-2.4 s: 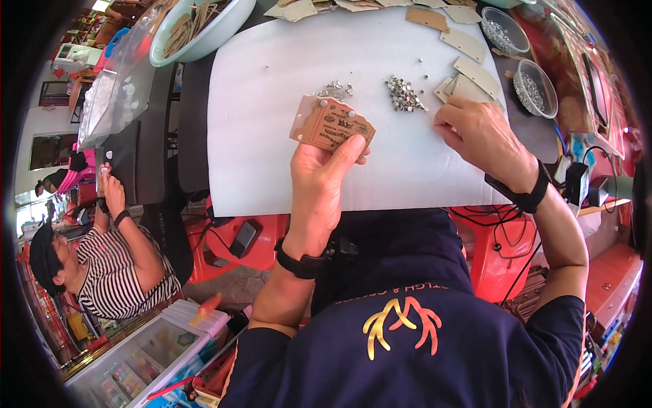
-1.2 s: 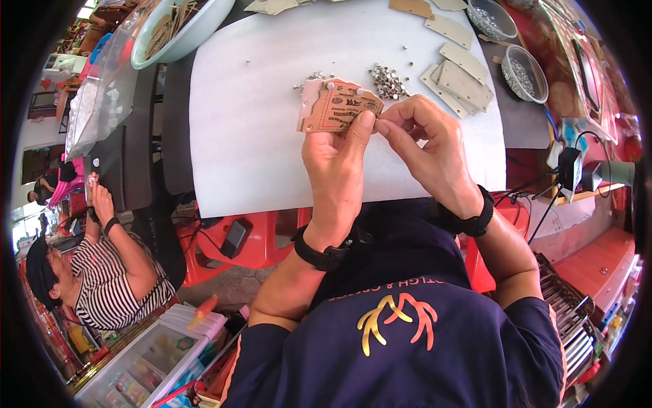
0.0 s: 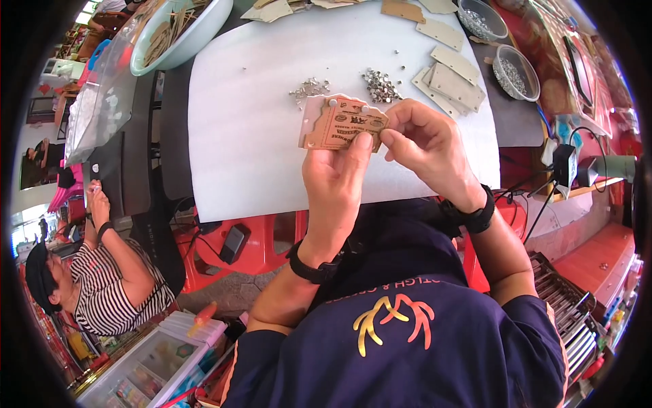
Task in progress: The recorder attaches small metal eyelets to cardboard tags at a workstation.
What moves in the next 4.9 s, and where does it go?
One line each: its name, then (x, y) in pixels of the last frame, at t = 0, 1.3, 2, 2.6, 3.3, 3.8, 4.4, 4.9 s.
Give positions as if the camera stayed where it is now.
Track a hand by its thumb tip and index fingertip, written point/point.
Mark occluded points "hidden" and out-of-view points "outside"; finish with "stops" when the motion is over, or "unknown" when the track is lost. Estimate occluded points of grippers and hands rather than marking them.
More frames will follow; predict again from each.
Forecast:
riveted brown tag with beige backing: (342, 123) (381, 151) (510, 120) (517, 122) (508, 120) (507, 116) (515, 120) (545, 92)
left hand: (365, 134)/(353, 102) (401, 151)/(405, 135) (511, 128)/(508, 120) (516, 123)/(515, 119) (503, 146)/(506, 140) (503, 152)/(507, 144) (508, 163)/(513, 149) (476, 191)/(486, 167)
right hand: (384, 134)/(382, 130) (414, 145)/(414, 121) (518, 150)/(512, 140) (522, 140)/(516, 138) (518, 139)/(521, 141) (516, 139)/(521, 143) (520, 147)/(519, 122) (558, 113)/(557, 101)

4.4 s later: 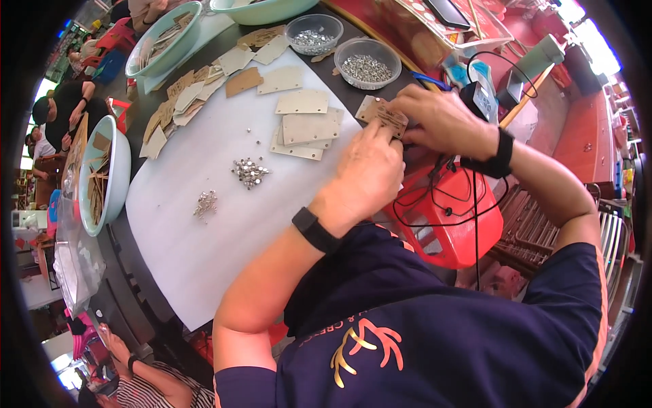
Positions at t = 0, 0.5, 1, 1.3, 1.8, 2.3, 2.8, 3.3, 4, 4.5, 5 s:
riveted brown tag with beige backing: (383, 115) (383, 73) outside hidden hidden hidden hidden hidden hidden hidden hidden
plain beige backing card with holes: (302, 102) (302, 102) (302, 102) (301, 103) (275, 153) (242, 233) (230, 236) (232, 228) (216, 215) (237, 210) (250, 215)
brown printed cardboard tag: (243, 83) (243, 83) (243, 83) (243, 83) (243, 83) (243, 83) (239, 96) (233, 116) (236, 193) (258, 172) (249, 211)
left hand: (401, 159)/(400, 141) (357, 222)/(354, 195) (331, 234)/(327, 212) (318, 241)/(315, 218) (279, 220)/(277, 196) (234, 240)/(241, 221) (223, 241)/(230, 222) (221, 233)/(233, 215) (224, 229)/(233, 204) (231, 226)/(242, 201) (242, 226)/(253, 201)
right hand: (408, 133)/(394, 110) (416, 77)/(408, 66) (290, 22)/(297, 19) (321, 108)/(312, 93) (294, 130)/(299, 138) (230, 117)/(232, 113) (244, 89)/(253, 73) (227, 99)/(237, 106) (253, 179)/(260, 184) (255, 149)/(249, 152) (241, 192)/(224, 180)

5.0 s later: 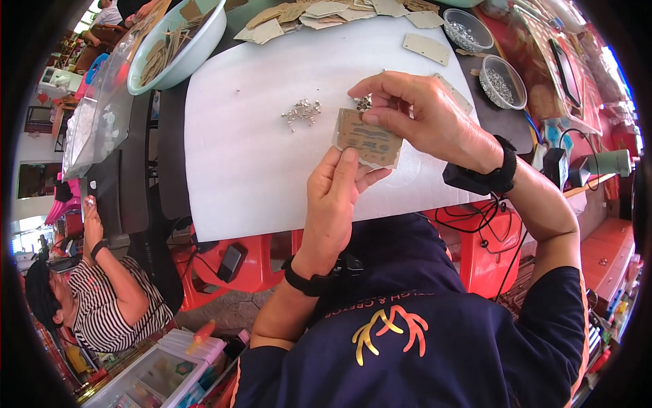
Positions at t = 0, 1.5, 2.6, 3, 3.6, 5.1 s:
plain beige backing card with holes: (365, 143) (351, 134) (360, 159) (355, 151) (366, 151) (357, 163)
brown printed cardboard tag: (369, 139) (350, 151) (368, 154) (391, 138) (376, 156) (372, 165)
left hand: (352, 149)/(369, 132) (324, 147)/(337, 136) (340, 148)/(350, 135) (321, 142)/(336, 126) (337, 147)/(350, 126) (347, 152)/(357, 141)
right hand: (374, 115)/(360, 94) (378, 158)/(386, 155) (384, 144)/(385, 129) (399, 135)/(392, 124) (384, 144)/(382, 114) (378, 154)/(381, 144)

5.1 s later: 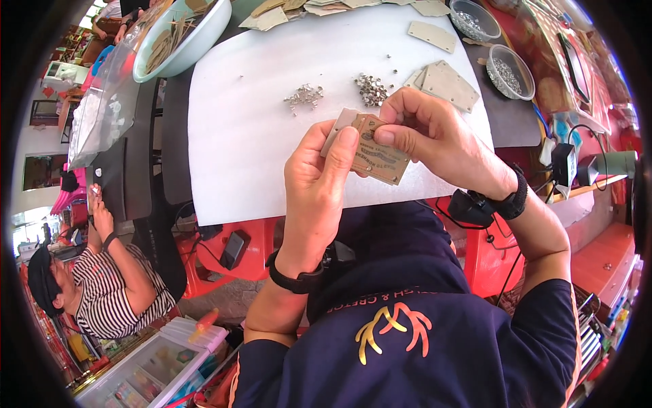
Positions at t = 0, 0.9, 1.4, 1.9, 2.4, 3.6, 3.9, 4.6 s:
plain beige backing card with holes: (359, 145) (321, 175) (282, 182) (280, 180) (309, 164) (338, 154) (350, 159) (360, 164)
brown printed cardboard tag: (375, 150) (337, 177) (293, 180) (292, 179) (325, 165) (355, 157) (367, 163) (376, 171)
small metal eyelet: hidden hidden hidden hidden hidden (349, 120) (355, 129) (366, 137)
left hand: (347, 133)/(359, 123) (309, 167)/(316, 155) (268, 180)/(271, 166) (268, 179)/(271, 164) (299, 154)/(306, 143) (332, 143)/(337, 132) (348, 145)/(351, 137) (362, 153)/(363, 146)
right hand: (380, 136)/(384, 128) (340, 153)/(355, 161) (310, 105)/(317, 102) (300, 111)/(308, 104) (348, 116)/(350, 114) (356, 118)/(359, 117) (359, 121)/(363, 126) (371, 136)/(376, 143)

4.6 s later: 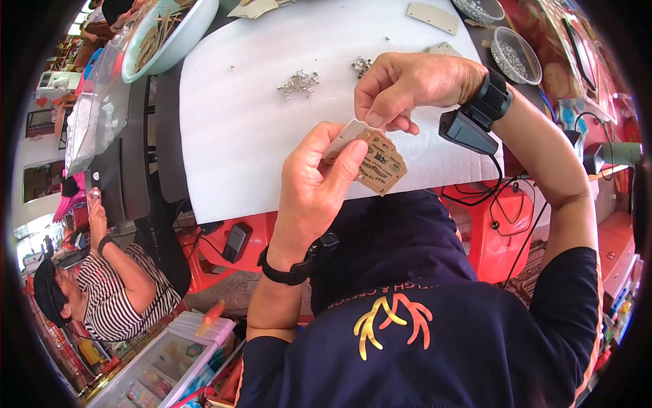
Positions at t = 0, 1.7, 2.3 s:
plain beige backing card with holes: (359, 154) (353, 144) (357, 168)
brown printed cardboard tag: (376, 161) (369, 151) (372, 176)
small metal eyelet: (365, 125) (362, 122) (366, 153)
left hand: (361, 143)/(362, 135) (349, 130)/(347, 120) (357, 158)/(357, 148)
right hand: (369, 124)/(375, 131) (374, 127)/(368, 126) (381, 154)/(379, 148)

